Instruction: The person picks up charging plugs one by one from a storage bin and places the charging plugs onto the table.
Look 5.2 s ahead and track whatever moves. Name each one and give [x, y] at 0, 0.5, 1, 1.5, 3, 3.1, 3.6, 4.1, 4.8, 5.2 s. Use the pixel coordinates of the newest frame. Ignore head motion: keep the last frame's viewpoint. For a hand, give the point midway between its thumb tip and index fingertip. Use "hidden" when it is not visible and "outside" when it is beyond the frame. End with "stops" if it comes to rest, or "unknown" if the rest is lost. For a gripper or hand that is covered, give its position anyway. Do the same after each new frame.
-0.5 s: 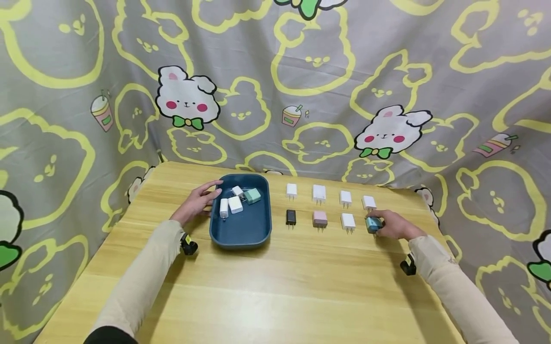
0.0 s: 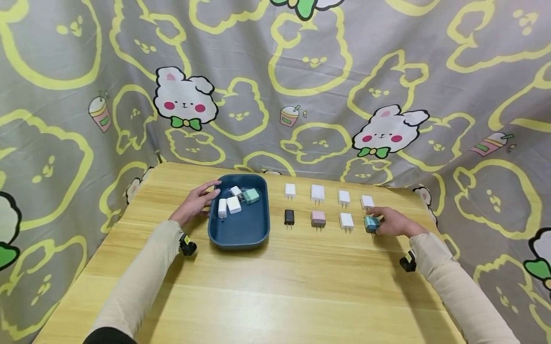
white charging plug: [222, 207] [222, 207] [222, 207] [222, 207] [222, 207] [222, 207] [222, 207] [222, 206] [226, 204] [232, 199]
right hand: [375, 224] [373, 208] [346, 194] [307, 186] [225, 198] [223, 199] [219, 207] [219, 208] [225, 206] [231, 200]

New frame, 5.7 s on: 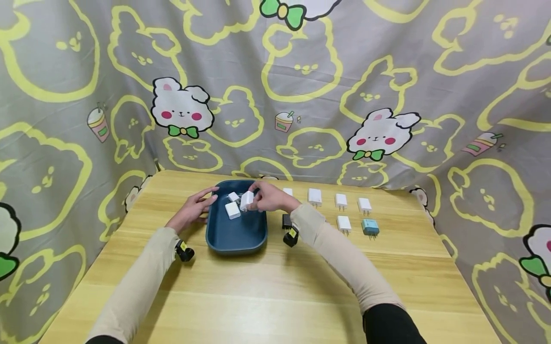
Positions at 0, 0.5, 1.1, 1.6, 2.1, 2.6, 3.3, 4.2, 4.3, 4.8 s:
white charging plug: [247, 201] [267, 210] [287, 231] [286, 242] [283, 245] stops
right hand: [248, 202] [269, 212] [291, 233] [290, 245] [288, 249] [291, 251] [297, 233] [264, 195] [259, 192] [245, 188]

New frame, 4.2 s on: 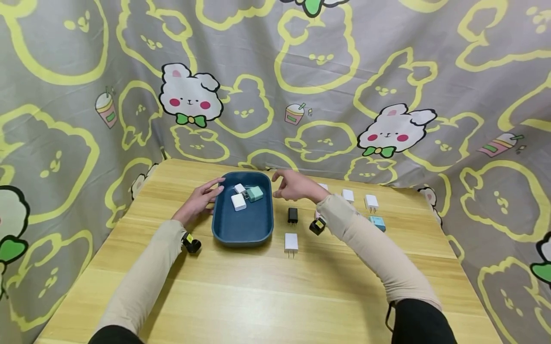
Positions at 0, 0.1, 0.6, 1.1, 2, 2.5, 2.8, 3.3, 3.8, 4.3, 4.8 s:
right hand: [272, 189] [267, 186] [253, 181] [250, 189] [253, 193] [253, 193] [253, 193] [255, 192] stops

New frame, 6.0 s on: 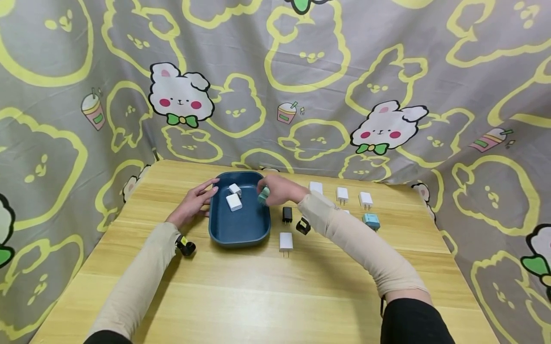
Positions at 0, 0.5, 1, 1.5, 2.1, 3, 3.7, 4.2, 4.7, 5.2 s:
mint green charging plug: [263, 196] [275, 204] [286, 212] [295, 224] [313, 232] [317, 243] stops
right hand: [265, 199] [276, 208] [287, 216] [297, 227] [316, 236] [322, 247] [322, 246] [322, 246] [318, 227] [299, 193]

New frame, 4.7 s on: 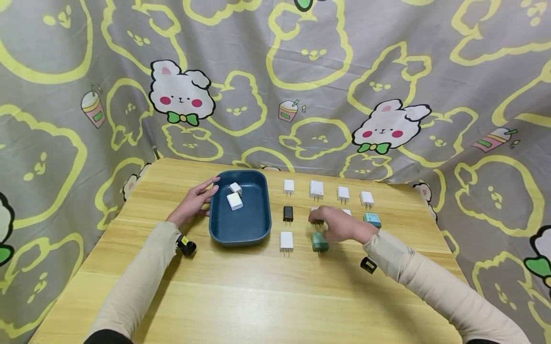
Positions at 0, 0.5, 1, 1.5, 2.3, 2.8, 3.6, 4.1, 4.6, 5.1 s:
white charging plug: [234, 201] [234, 201] [234, 201] [234, 201] [234, 201] [234, 201] [236, 204] [243, 205] stops
right hand: [319, 227] [300, 192] [276, 181] [254, 181] [237, 185] [233, 188] [233, 195] [240, 206] stops

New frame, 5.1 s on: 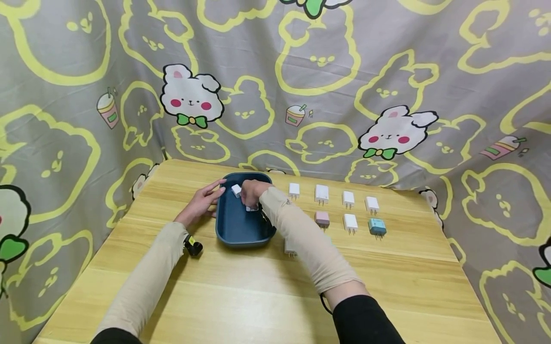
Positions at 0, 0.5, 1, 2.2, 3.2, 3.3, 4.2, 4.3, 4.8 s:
white charging plug: [251, 206] [253, 205] [254, 203] [277, 195] [315, 198] [318, 200] [341, 212] [343, 213] [351, 225]
right hand: [248, 206] [251, 204] [251, 203] [278, 200] [316, 207] [319, 207] [341, 219] [342, 220] [349, 230]

